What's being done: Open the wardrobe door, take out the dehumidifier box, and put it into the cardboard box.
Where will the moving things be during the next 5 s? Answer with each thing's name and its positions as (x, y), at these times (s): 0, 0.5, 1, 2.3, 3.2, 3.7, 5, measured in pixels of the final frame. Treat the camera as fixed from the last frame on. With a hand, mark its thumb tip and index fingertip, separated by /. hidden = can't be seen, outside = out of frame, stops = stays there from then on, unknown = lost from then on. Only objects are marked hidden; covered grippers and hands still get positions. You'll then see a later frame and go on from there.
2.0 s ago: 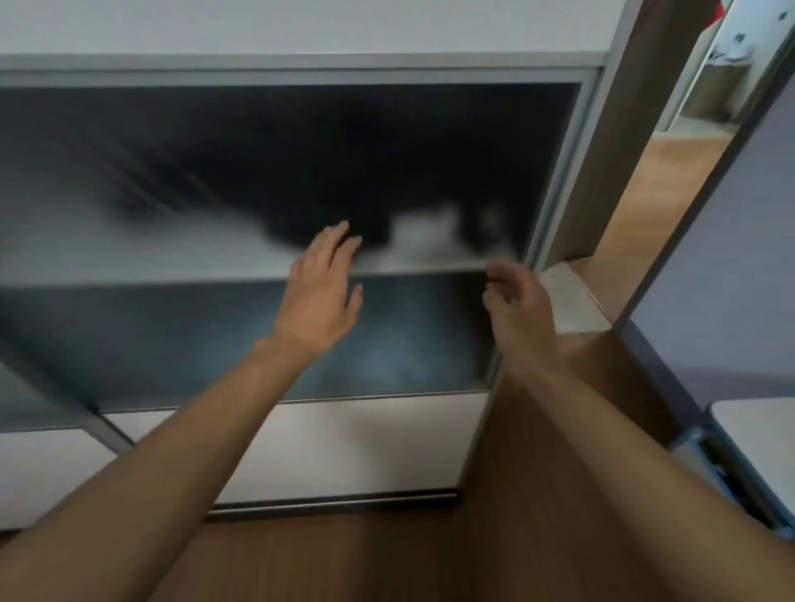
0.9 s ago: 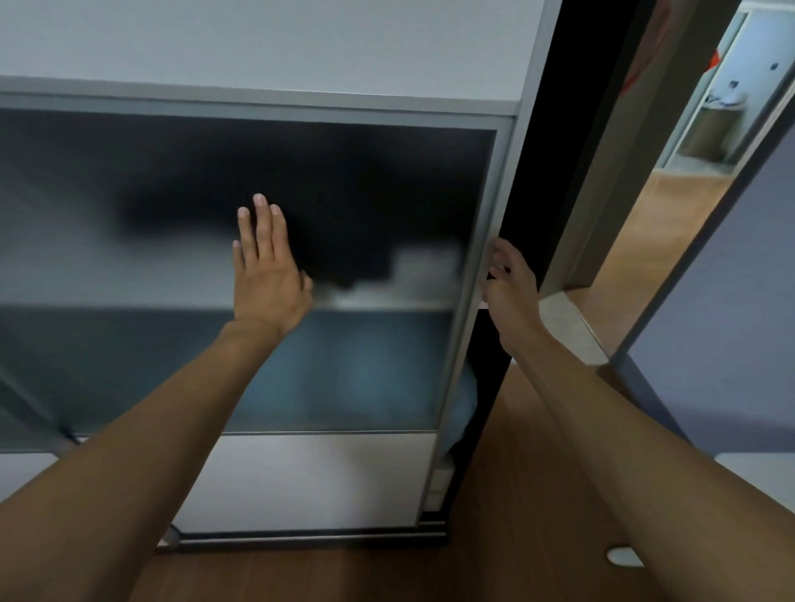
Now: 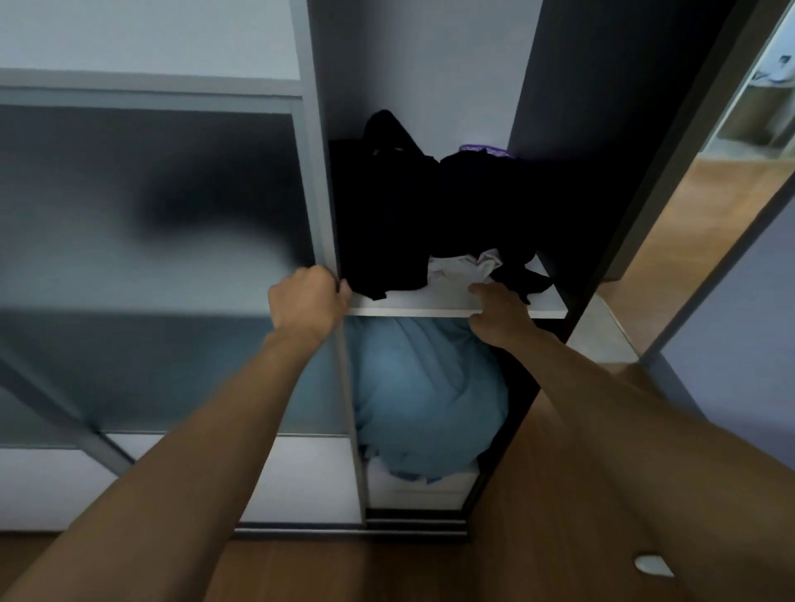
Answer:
sliding wardrobe door with frosted glass: (130, 295) (68, 299) (125, 299) stops
dehumidifier box with purple lid: (486, 153) (486, 153) (486, 153) (485, 165) (485, 150) (456, 139) outside
left hand: (343, 280)/(326, 297) (256, 300)/(251, 307) (362, 283)/(360, 293) (464, 157)/(466, 158) (469, 131)/(472, 144) (439, 107)/(440, 121) outside
right hand: (471, 319)/(473, 287) (468, 321)/(470, 293) (478, 288)/(482, 294) (489, 178)/(483, 182) (506, 129)/(499, 133) (488, 115)/(470, 127) (12, 497)/(18, 510)

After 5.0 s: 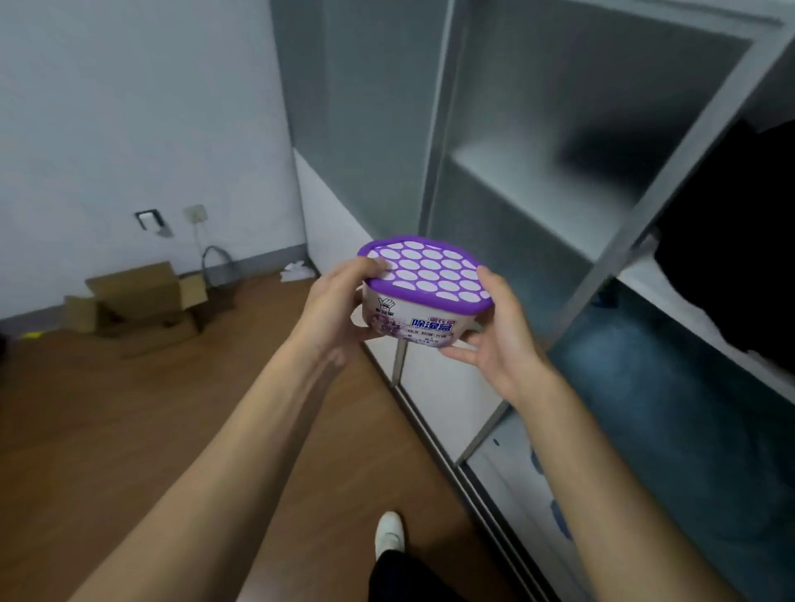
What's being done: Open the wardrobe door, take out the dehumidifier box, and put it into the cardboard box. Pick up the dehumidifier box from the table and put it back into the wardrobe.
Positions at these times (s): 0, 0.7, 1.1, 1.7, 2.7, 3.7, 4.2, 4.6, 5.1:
dehumidifier box with purple lid: (422, 292) (203, 258) (116, 233) (69, 188) (100, 251) (148, 320) stops
left hand: (391, 272)/(390, 267) (171, 267)/(187, 281) (89, 243)/(103, 255) (45, 194)/(58, 206) (82, 258)/(95, 259) (137, 318)/(140, 321) (113, 282)/(115, 285) (62, 250)/(65, 247) (14, 286)/(15, 285)
right hand: (470, 271)/(453, 281) (226, 239)/(229, 256) (140, 217)/(154, 237) (95, 179)/(111, 197) (116, 243)/(120, 246) (157, 312)/(159, 316) (132, 278)/(129, 278) (90, 243)/(85, 241) (68, 258)/(65, 263)

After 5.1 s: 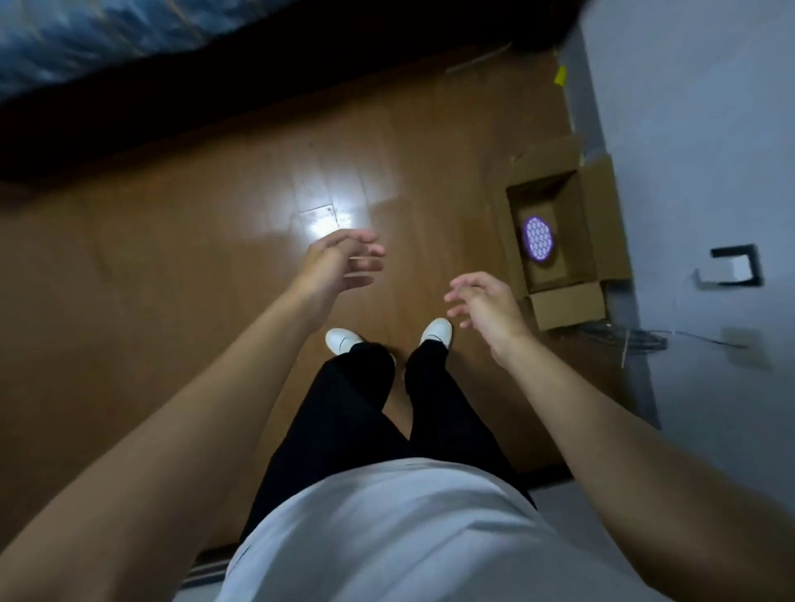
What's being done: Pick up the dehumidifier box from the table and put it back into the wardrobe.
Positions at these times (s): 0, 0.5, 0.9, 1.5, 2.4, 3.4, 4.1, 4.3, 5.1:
left hand: (361, 253)/(375, 243) (145, 409)/(155, 399) outside (55, 510)/(66, 494) outside outside outside outside outside
right hand: (462, 291)/(450, 288) (173, 333)/(155, 335) (125, 311)/(129, 322) outside outside outside outside outside outside

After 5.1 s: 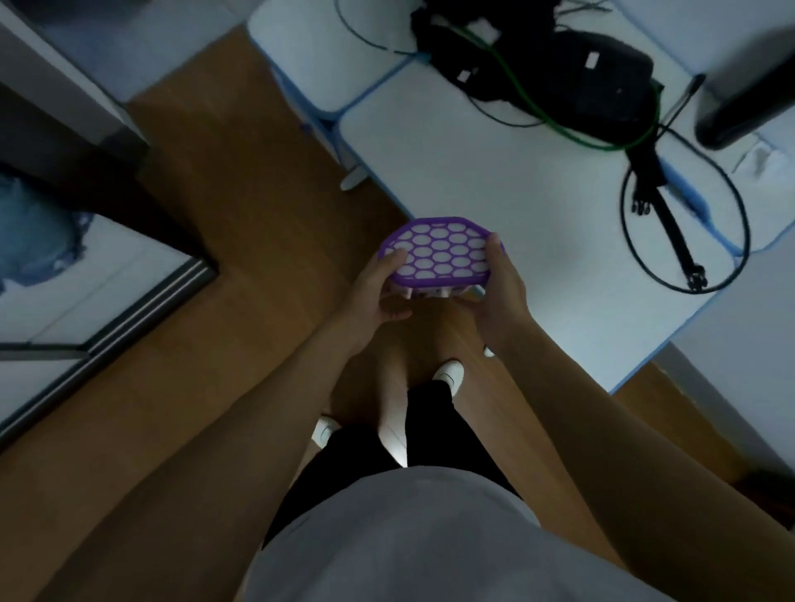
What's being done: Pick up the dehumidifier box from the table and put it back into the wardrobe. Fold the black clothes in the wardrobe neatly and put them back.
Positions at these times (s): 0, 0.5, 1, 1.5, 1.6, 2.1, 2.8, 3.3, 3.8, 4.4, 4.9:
dehumidifier box with purple lid: (437, 256) outside outside outside outside hidden hidden outside outside outside outside
left hand: (405, 251)/(408, 249) outside outside outside unknown
right hand: (484, 240)/(472, 247) (9, 272)/(44, 257) outside outside outside unknown

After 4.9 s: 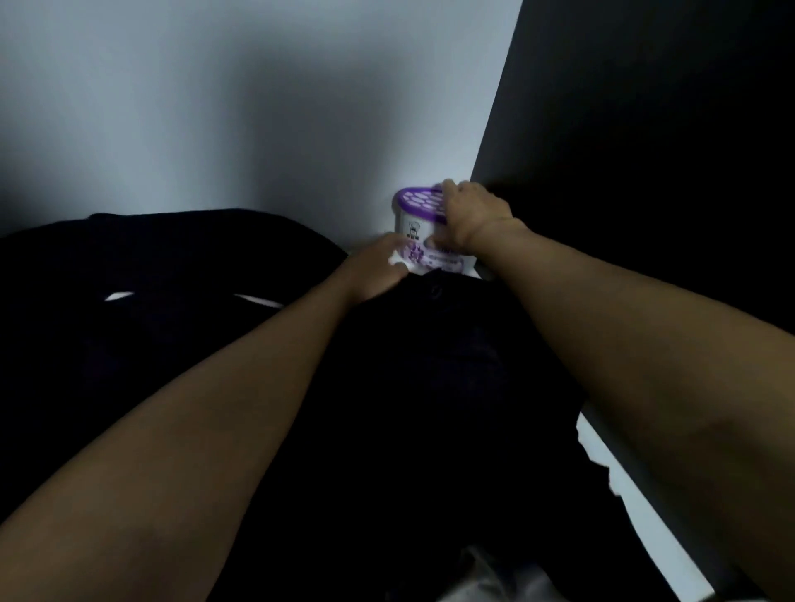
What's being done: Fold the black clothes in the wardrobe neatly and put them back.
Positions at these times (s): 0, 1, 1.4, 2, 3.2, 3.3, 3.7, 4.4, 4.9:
black trousers: (112, 354) (112, 354) (112, 354) (92, 411) (141, 495) (141, 504) outside outside outside
left hand: (405, 270)/(411, 249) outside outside unknown
right hand: (428, 240)/(446, 192) (155, 601)/(183, 499) outside/(165, 511) outside unknown

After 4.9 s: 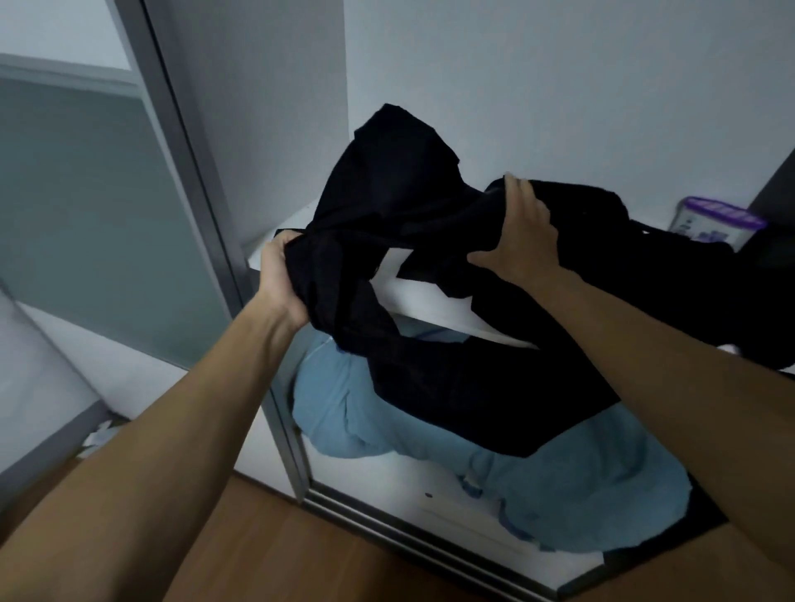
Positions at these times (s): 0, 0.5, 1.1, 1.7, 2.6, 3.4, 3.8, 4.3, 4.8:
black trousers: (404, 254) (360, 213) (466, 331) (398, 429) (252, 525) (381, 589) outside outside (334, 578)
left hand: (313, 242)/(326, 249) (297, 251)/(312, 257) (412, 339)/(418, 339) (312, 433)/(336, 407) (174, 384)/(240, 417) (307, 569)/(324, 545) (397, 561)/(412, 523) outside/(365, 578) (318, 454)/(329, 409)
right hand: (466, 260)/(509, 180) (500, 109)/(493, 114) (476, 433)/(439, 371) (487, 414)/(466, 415) (397, 475)/(396, 425) (512, 586)/(489, 542) (417, 558)/(406, 522) (386, 516)/(375, 505) (393, 537)/(373, 522)

